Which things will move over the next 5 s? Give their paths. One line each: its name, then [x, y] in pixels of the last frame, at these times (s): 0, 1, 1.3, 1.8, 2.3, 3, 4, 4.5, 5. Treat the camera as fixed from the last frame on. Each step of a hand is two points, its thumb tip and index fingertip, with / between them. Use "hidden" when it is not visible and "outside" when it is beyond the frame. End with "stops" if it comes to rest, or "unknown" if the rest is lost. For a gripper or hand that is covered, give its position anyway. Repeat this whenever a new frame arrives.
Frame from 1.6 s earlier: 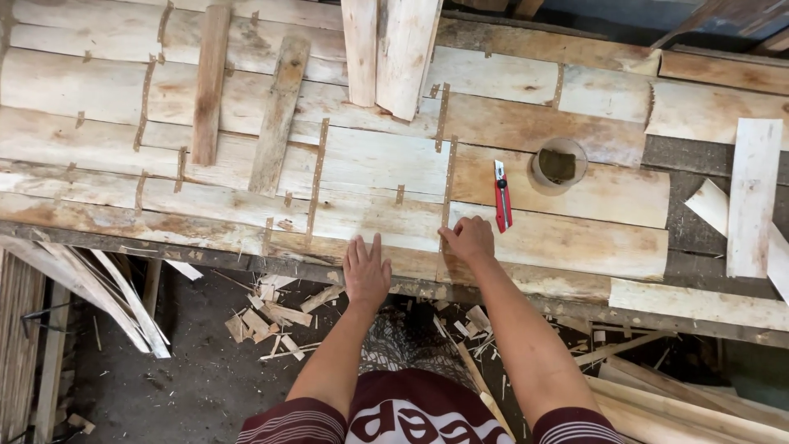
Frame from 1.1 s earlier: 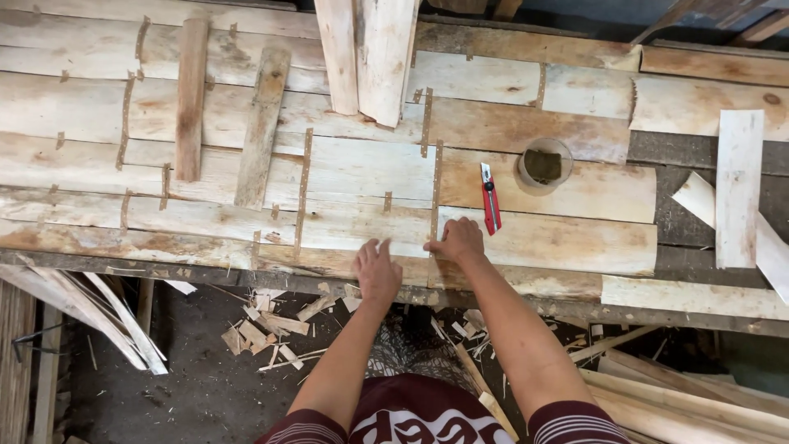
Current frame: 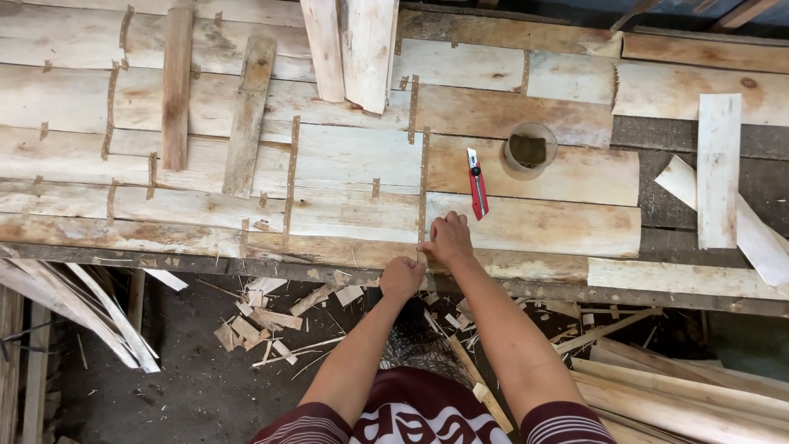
short piece of brown paper tape: [422, 259] [425, 261] [415, 256] [422, 234] [482, 203] [518, 161] [510, 148] [512, 150] [475, 171]
left hand: [421, 267]/[421, 273] [433, 281]/[425, 284] [413, 263]/[408, 265] [418, 247]/[416, 248] [477, 213]/[472, 214] [510, 172]/[499, 171] [517, 171]/[512, 149] [517, 173]/[507, 153] [511, 172]/[502, 165]
right hand: [417, 250]/[435, 239] [418, 258]/[435, 241] [419, 261]/[433, 241] [432, 233]/[429, 223] [483, 205]/[481, 206] [530, 160]/[529, 163] [512, 154]/[515, 161] [518, 154]/[519, 162] [531, 142]/[529, 150]

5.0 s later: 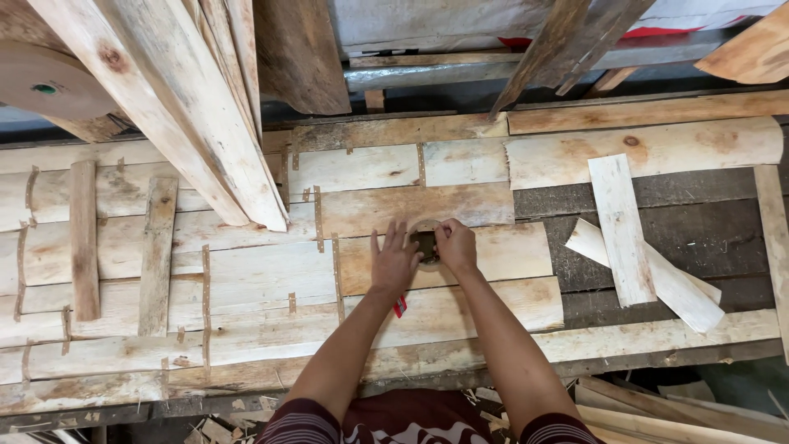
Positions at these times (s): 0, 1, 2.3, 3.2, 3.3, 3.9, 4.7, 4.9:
short piece of brown paper tape: [390, 257] [314, 319] [284, 334] [286, 333] [285, 333] [289, 331] [281, 340] [278, 339]
left hand: [421, 256]/[415, 247] [308, 318]/[314, 318] [269, 364]/[287, 337] [272, 370]/[287, 345] [273, 370]/[286, 345] [266, 371]/[286, 342] [275, 372]/[285, 340] [274, 372]/[284, 340]
right hand: [436, 224]/[437, 231] [317, 310]/[317, 311] [290, 331]/[292, 328] [286, 330]/[286, 326] [284, 330]/[284, 325] [288, 330]/[292, 313] [279, 334]/[281, 329] [277, 335]/[282, 333]

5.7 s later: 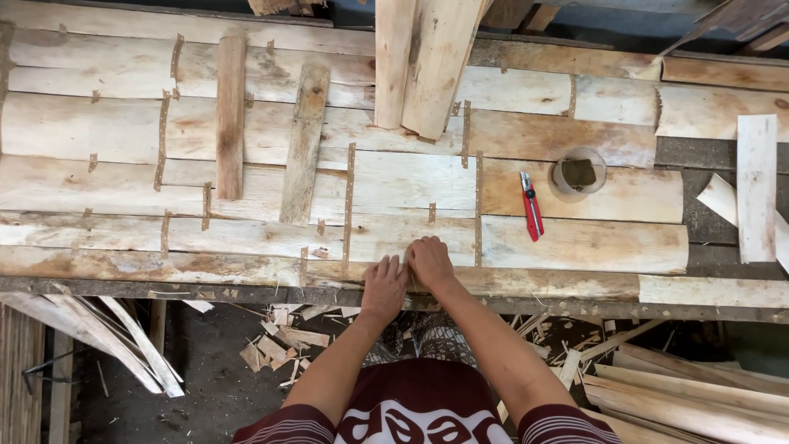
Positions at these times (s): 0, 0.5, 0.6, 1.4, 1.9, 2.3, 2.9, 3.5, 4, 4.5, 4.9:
short piece of brown paper tape: hidden hidden hidden [424, 248] [406, 256] [407, 258] [415, 256] [414, 240] [405, 215] [404, 172] [395, 161]
left hand: [402, 290]/[404, 265] [403, 290]/[403, 265] [403, 290]/[403, 263] [400, 291]/[414, 261] [413, 258]/[409, 250] [415, 257]/[410, 259] [423, 260]/[417, 262] [414, 241]/[414, 243] [393, 217]/[388, 208] [391, 195]/[392, 173] [392, 192]/[389, 163]
right hand: [407, 257]/[414, 259] [408, 255]/[414, 256] [410, 256]/[415, 257] [427, 242]/[432, 241] [430, 245]/[417, 255] [422, 247]/[415, 261] [435, 241]/[422, 245] [423, 239]/[421, 242] [421, 210]/[421, 216] [412, 169]/[413, 170] [403, 161]/[404, 160]

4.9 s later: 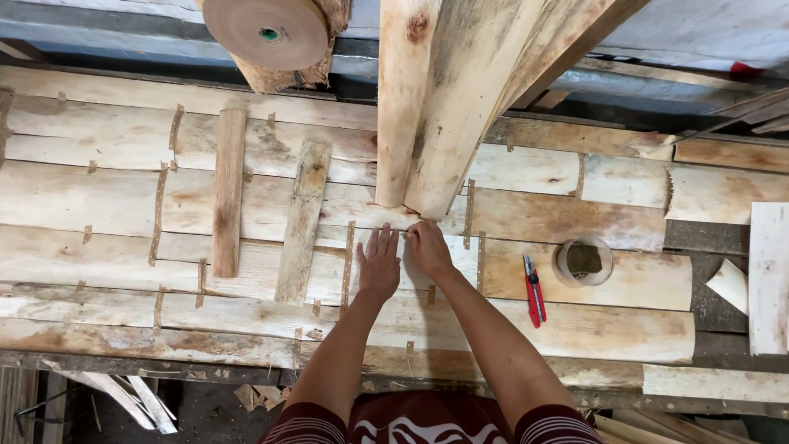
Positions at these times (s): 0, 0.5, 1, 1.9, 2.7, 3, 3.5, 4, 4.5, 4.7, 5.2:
left hand: [398, 261]/[396, 231] [398, 261]/[398, 232] [398, 261]/[401, 231] [398, 262]/[397, 230] [400, 262]/[395, 231] [400, 261]/[396, 226] [401, 261]/[397, 228] [400, 263]/[403, 228] [394, 306]/[391, 277] [401, 318]/[392, 288] [403, 313]/[394, 280]
right hand: [410, 234]/[411, 232] [408, 230]/[408, 231] [407, 230]/[407, 231] [412, 258]/[404, 232] [413, 255]/[409, 228] [409, 264]/[404, 232] [412, 262]/[407, 230] [435, 256]/[437, 252] [427, 320]/[433, 290] [427, 325]/[434, 290] [413, 310]/[413, 284]

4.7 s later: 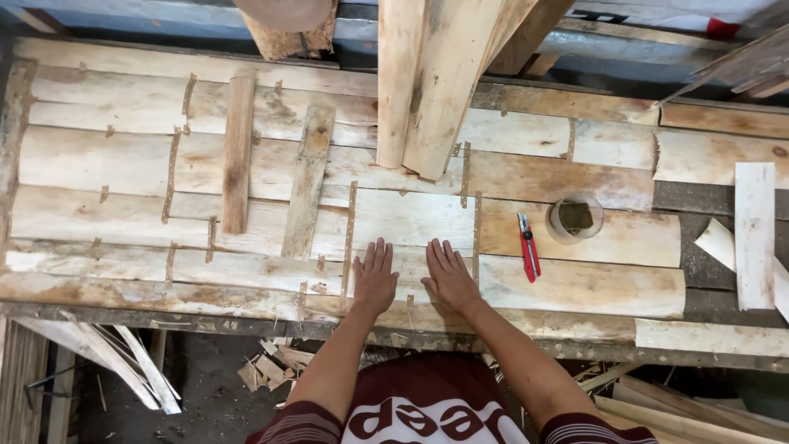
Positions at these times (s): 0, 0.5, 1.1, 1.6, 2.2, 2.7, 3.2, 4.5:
red utility knife: [528, 247] [528, 247] [528, 247] [528, 247] [528, 247] [529, 235] [450, 248] [415, 246]
right hand: [421, 277]/[428, 244] [408, 263]/[409, 240] [408, 269]/[409, 241] [409, 273]/[406, 244] [416, 268]/[413, 250] [526, 252]/[543, 235] [449, 253]/[444, 245] [420, 253]/[409, 240]

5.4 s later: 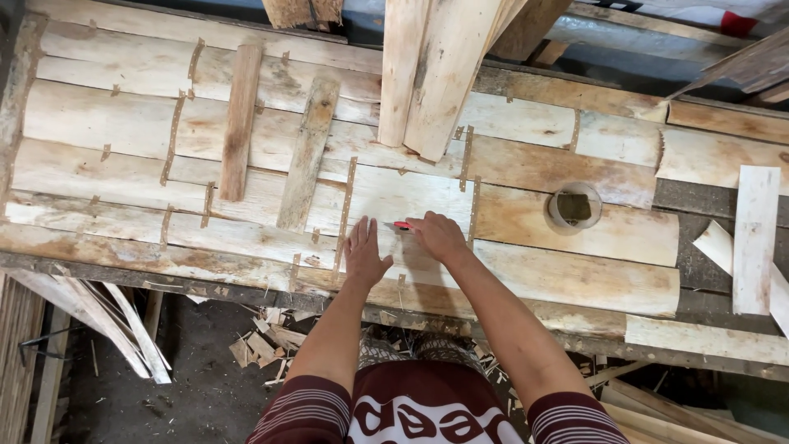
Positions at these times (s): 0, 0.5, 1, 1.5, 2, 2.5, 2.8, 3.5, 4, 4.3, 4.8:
red utility knife: [411, 227] [419, 228] [441, 230] [497, 237] [514, 244] [519, 255] stops
clear plastic cup with sponge: [573, 207] [573, 207] [573, 207] [573, 207] [573, 207] [573, 207] [573, 207] [573, 207] [573, 207] [560, 217] [584, 212]
left hand: [391, 260]/[372, 218] [391, 260]/[372, 219] [392, 259]/[373, 218] [392, 258]/[389, 219] [449, 258]/[452, 230] [451, 262]/[452, 233] [449, 264]/[452, 233] [448, 264]/[452, 230] [458, 255]/[456, 233] [495, 256]/[482, 248] [506, 267]/[488, 255]
right hand: [416, 229]/[407, 223] [425, 230]/[417, 224] [445, 231]/[439, 228] [503, 241]/[501, 240] [513, 252]/[517, 244] [469, 271]/[468, 243] [467, 269]/[470, 240] [466, 263]/[469, 241] [548, 248]/[550, 251] [569, 226]/[579, 224] [582, 225]/[589, 217]

